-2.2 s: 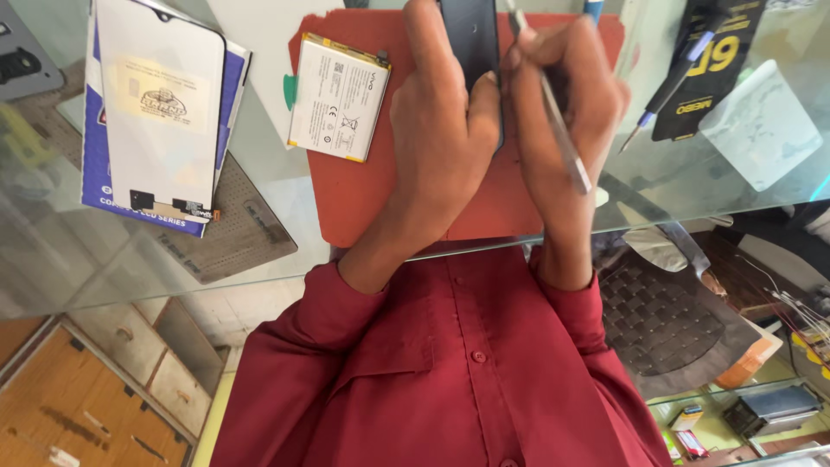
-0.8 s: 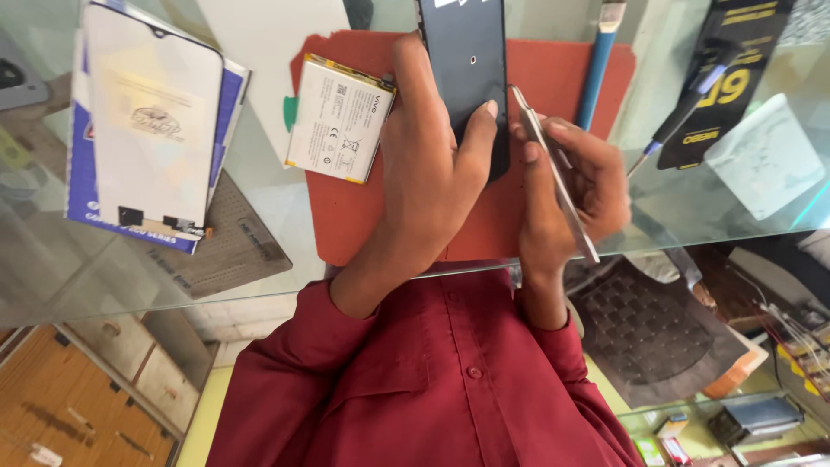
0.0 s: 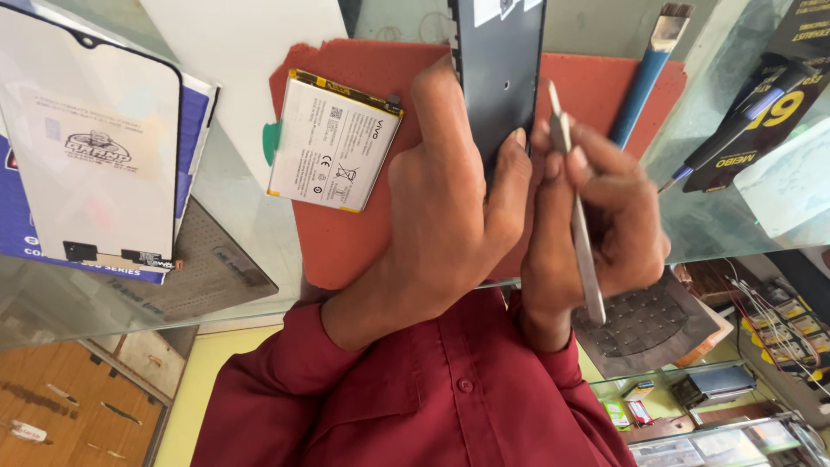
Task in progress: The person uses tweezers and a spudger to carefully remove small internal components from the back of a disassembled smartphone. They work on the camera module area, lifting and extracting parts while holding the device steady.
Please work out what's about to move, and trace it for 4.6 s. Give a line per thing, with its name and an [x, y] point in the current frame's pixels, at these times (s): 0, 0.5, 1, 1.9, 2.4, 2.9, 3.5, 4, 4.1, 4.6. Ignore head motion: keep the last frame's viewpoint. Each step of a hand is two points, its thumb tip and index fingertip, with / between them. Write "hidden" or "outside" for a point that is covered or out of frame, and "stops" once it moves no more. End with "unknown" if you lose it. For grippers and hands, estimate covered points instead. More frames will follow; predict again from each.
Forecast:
black disassembled phone frame: [501, 75] [507, 82] [499, 79] [481, 76] [489, 75] [494, 76] stops
curved metal tweezers: [576, 208] [595, 198] [573, 224] [554, 218] [538, 246] [557, 216] [557, 219] [547, 244] [544, 233] [550, 241]
left hand: [517, 132]/[467, 70] [524, 138]/[472, 78] [512, 136]/[467, 73] [498, 129]/[446, 68] [505, 134]/[460, 73] [510, 128]/[464, 74] [507, 128]/[463, 77] [511, 129]/[461, 65] [510, 131]/[463, 71] [515, 129]/[470, 70]
right hand: [564, 140]/[572, 166] [579, 144]/[590, 170] [566, 159]/[571, 193] [540, 172]/[552, 193] [534, 184]/[537, 211] [546, 170]/[552, 190] [549, 172]/[558, 201] [541, 186]/[547, 212] [541, 183]/[544, 212] [546, 176]/[557, 179]

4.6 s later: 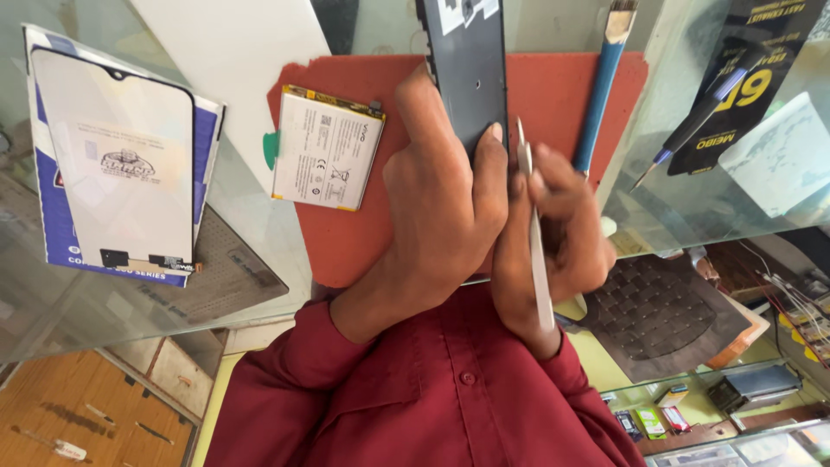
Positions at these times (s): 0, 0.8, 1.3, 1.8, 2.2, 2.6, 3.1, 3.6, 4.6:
black disassembled phone frame: [471, 80] [472, 82] [478, 76] [537, 108] [477, 162] [465, 166] [482, 184] [444, 137] [435, 127]
curved metal tweezers: [534, 227] [531, 203] [555, 255] [616, 173] [536, 209] [564, 202] [530, 222] [513, 175] [513, 175]
blue-handled spudger: [600, 101] [600, 101] [600, 101] [600, 101] [600, 101] [600, 101] [600, 101] [600, 101] [563, 231]
left hand: [490, 127]/[443, 78] [491, 124]/[445, 77] [495, 123]/[450, 69] [532, 169]/[512, 101] [485, 202]/[457, 162] [476, 215]/[445, 169] [484, 227]/[461, 196] [461, 156]/[422, 108] [444, 168]/[401, 115]
right hand: [524, 168]/[534, 169] [519, 172]/[543, 155] [537, 199]/[545, 206] [573, 134]/[592, 115] [535, 167]/[539, 171] [557, 166]/[536, 166] [521, 196]/[529, 191] [577, 201]/[548, 171] [504, 225]/[535, 217]

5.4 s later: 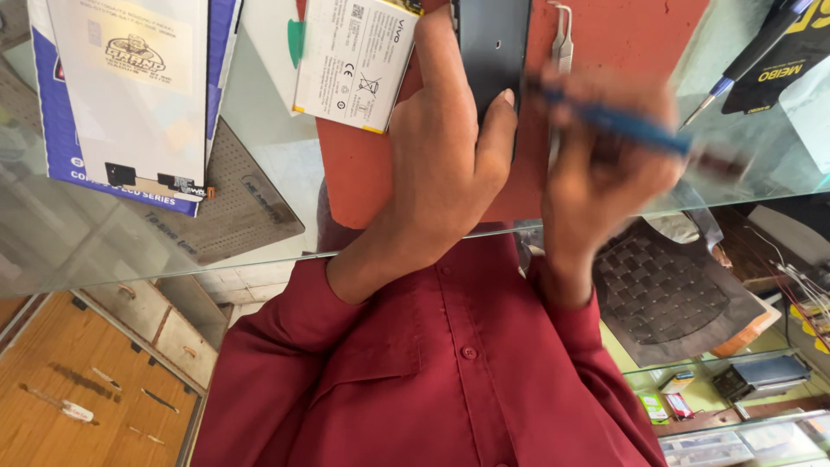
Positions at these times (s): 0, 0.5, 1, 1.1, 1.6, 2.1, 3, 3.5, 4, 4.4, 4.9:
black disassembled phone frame: [493, 45] [495, 47] [495, 49] [496, 53] [494, 51] [494, 48] [515, 92] [527, 104] [488, 69] [492, 78] [494, 77]
curved metal tweezers: [562, 58] [562, 58] [562, 58] [562, 58] [562, 58] [562, 58] [562, 58] [562, 58] [562, 58] [563, 150] [539, 155]
blue-handled spudger: [629, 126] [636, 104] [643, 127] [628, 130] [673, 50] [606, 71] [621, 76] stops
left hand: [500, 98]/[451, 9] [501, 96]/[457, 27] [502, 97]/[456, 16] [504, 101]/[448, 7] [504, 98]/[446, 9] [505, 93]/outside [519, 130]/[486, 72] [526, 146]/[499, 125] [493, 119]/[439, 30] [500, 121]/[454, 54] [502, 119]/[464, 60]
right hand: [573, 85]/[592, 80] [588, 93]/[620, 91] [587, 100]/[613, 98] [574, 108]/[604, 105] [565, 44]/[606, 40] [540, 87]/[568, 92] [560, 88]/[560, 85] [561, 109]/[564, 110] [553, 94]/[573, 106] [558, 168]/[580, 140] [546, 172]/[546, 151]

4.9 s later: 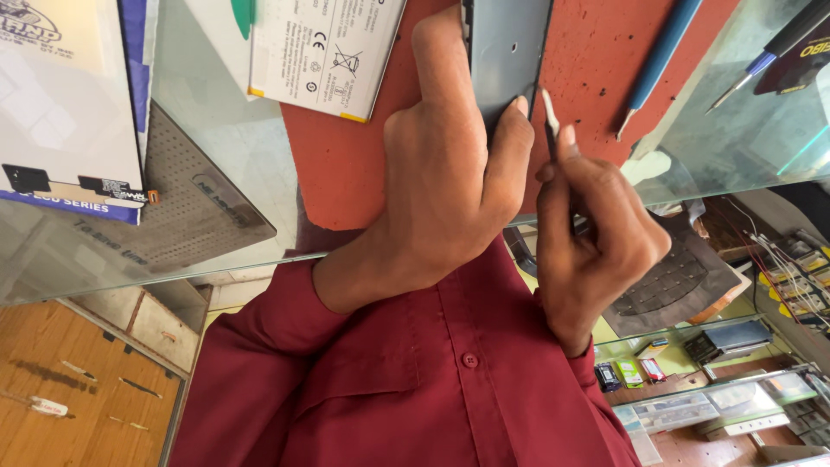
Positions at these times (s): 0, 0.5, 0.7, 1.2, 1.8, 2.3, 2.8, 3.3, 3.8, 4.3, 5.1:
black disassembled phone frame: [507, 47] [507, 47] [507, 49] [507, 37] [505, 44] [506, 47] [506, 45] [501, 42] [499, 37] [489, 31] [488, 35]
curved metal tweezers: [555, 143] [556, 149] [556, 131] [571, 82] [560, 112] [538, 201] [560, 106] [572, 42] [568, 76] [581, 58] [571, 54]
left hand: [513, 99]/[470, 24] [513, 98]/[465, 23] [513, 98]/[462, 18] [513, 96]/[460, 11] [513, 95]/[469, 14] [509, 100]/[471, 34] [508, 100]/[476, 28] [505, 96]/[478, 25] [505, 94]/[475, 33] [497, 94]/[470, 20] [498, 93]/[469, 28]
right hand: [558, 160]/[560, 136] [559, 168]/[562, 140] [563, 171]/[571, 137] [567, 100]/[589, 79] [556, 137]/[559, 135] [536, 210]/[548, 186] [562, 107]/[560, 87] [563, 82]/[567, 62] [562, 89]/[562, 61] [570, 49]/[569, 43] [561, 68]/[566, 37]

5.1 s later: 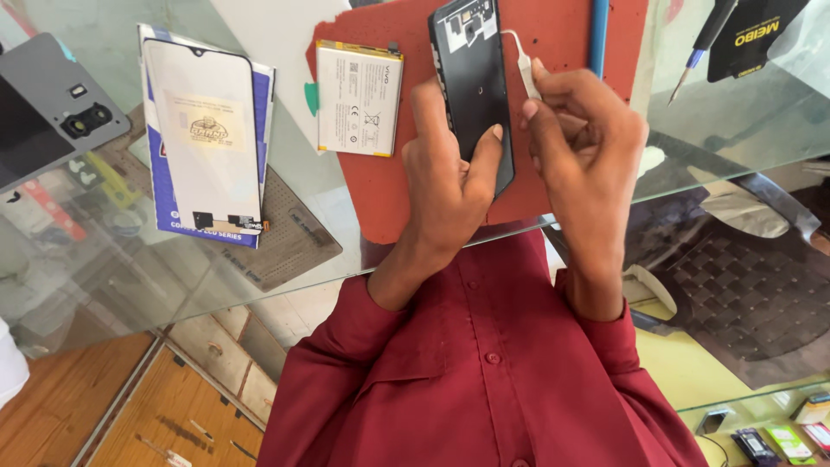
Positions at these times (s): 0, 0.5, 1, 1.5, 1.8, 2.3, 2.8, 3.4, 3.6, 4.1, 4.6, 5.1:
black disassembled phone frame: [473, 88] [477, 87] [488, 89] [557, 79] [550, 92] [551, 93] [557, 120] [568, 85] [566, 82] [552, 53] [501, 84] [458, 124]
curved metal tweezers: [530, 86] [537, 56] [556, 65] [609, 41] [662, 17] [640, 19] [696, 123] [696, 59] [700, 55] outside [641, 29] [679, 61]
left hand: [492, 125]/[459, 87] [492, 126]/[464, 89] [499, 134]/[474, 88] [543, 136]/[529, 80] [515, 144]/[514, 126] [529, 137]/[516, 129] [524, 131]/[518, 130] [513, 128]/[522, 116] [518, 125]/[524, 116] [517, 121]/[517, 100] [509, 125]/[476, 107] [489, 159]/[444, 95]
right hand: [532, 98]/[530, 77] [539, 83]/[539, 62] [556, 85]/[556, 54] [605, 39]/[618, 24] [597, 57]/[599, 63] [602, 32]/[604, 36] [598, 86]/[600, 90] [596, 44]/[595, 51] [597, 37]/[589, 32] outside [598, 5]/[591, 19] [680, 16]/[647, 64]

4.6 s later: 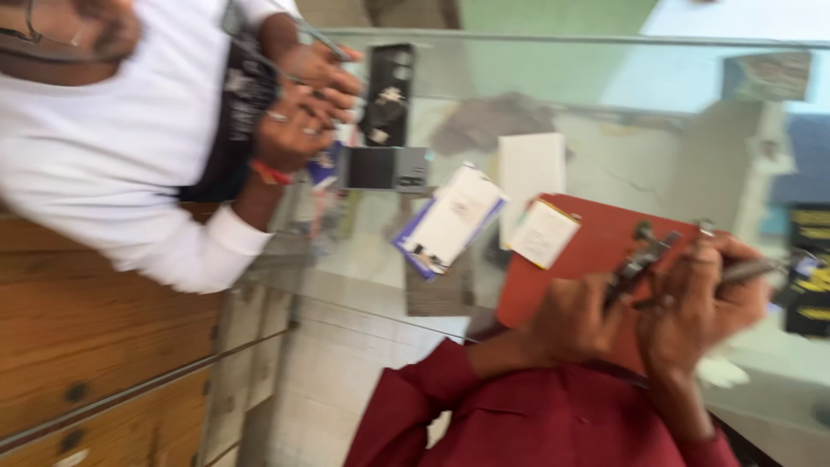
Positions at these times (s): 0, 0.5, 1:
black disassembled phone frame: [633, 272] [602, 276] [609, 285]
curved metal tweezers: [733, 274] [755, 288] [718, 297]
left hand: [629, 303]/[611, 280] [616, 304]/[599, 257] [618, 323]/[602, 267]
right hand: [707, 253]/[701, 258] [755, 265]/[735, 284] [656, 284]/[674, 279]

